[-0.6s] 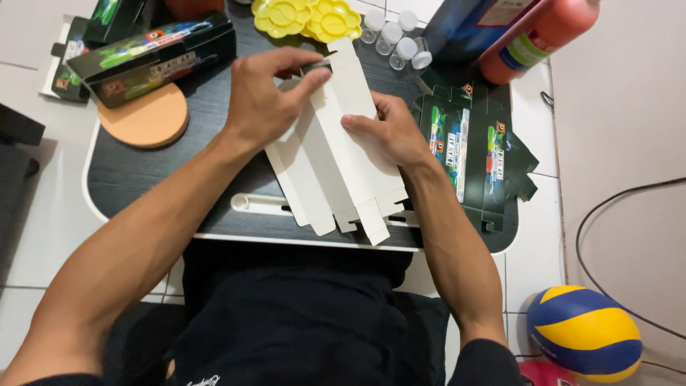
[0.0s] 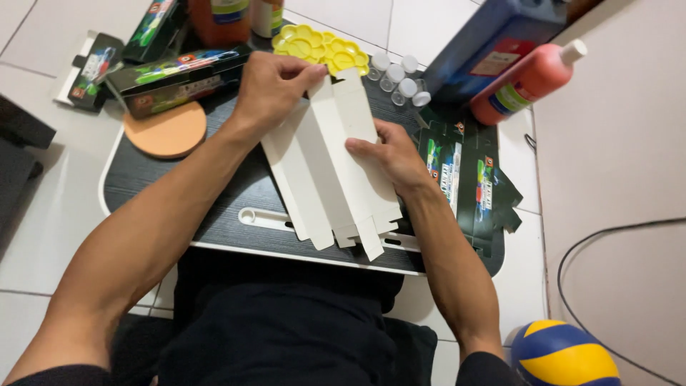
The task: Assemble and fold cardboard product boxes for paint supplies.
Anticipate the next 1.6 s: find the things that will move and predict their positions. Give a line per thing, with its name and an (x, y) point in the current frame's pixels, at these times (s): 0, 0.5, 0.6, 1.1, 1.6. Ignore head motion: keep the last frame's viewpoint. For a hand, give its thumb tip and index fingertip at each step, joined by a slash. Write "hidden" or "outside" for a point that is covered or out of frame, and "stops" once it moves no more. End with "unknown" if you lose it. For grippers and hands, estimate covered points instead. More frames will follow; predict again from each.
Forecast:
left hand: (323, 67)/(322, 72) (336, 113)/(324, 66) (323, 107)/(332, 76) (319, 69)/(324, 51) (351, 88)/(343, 63)

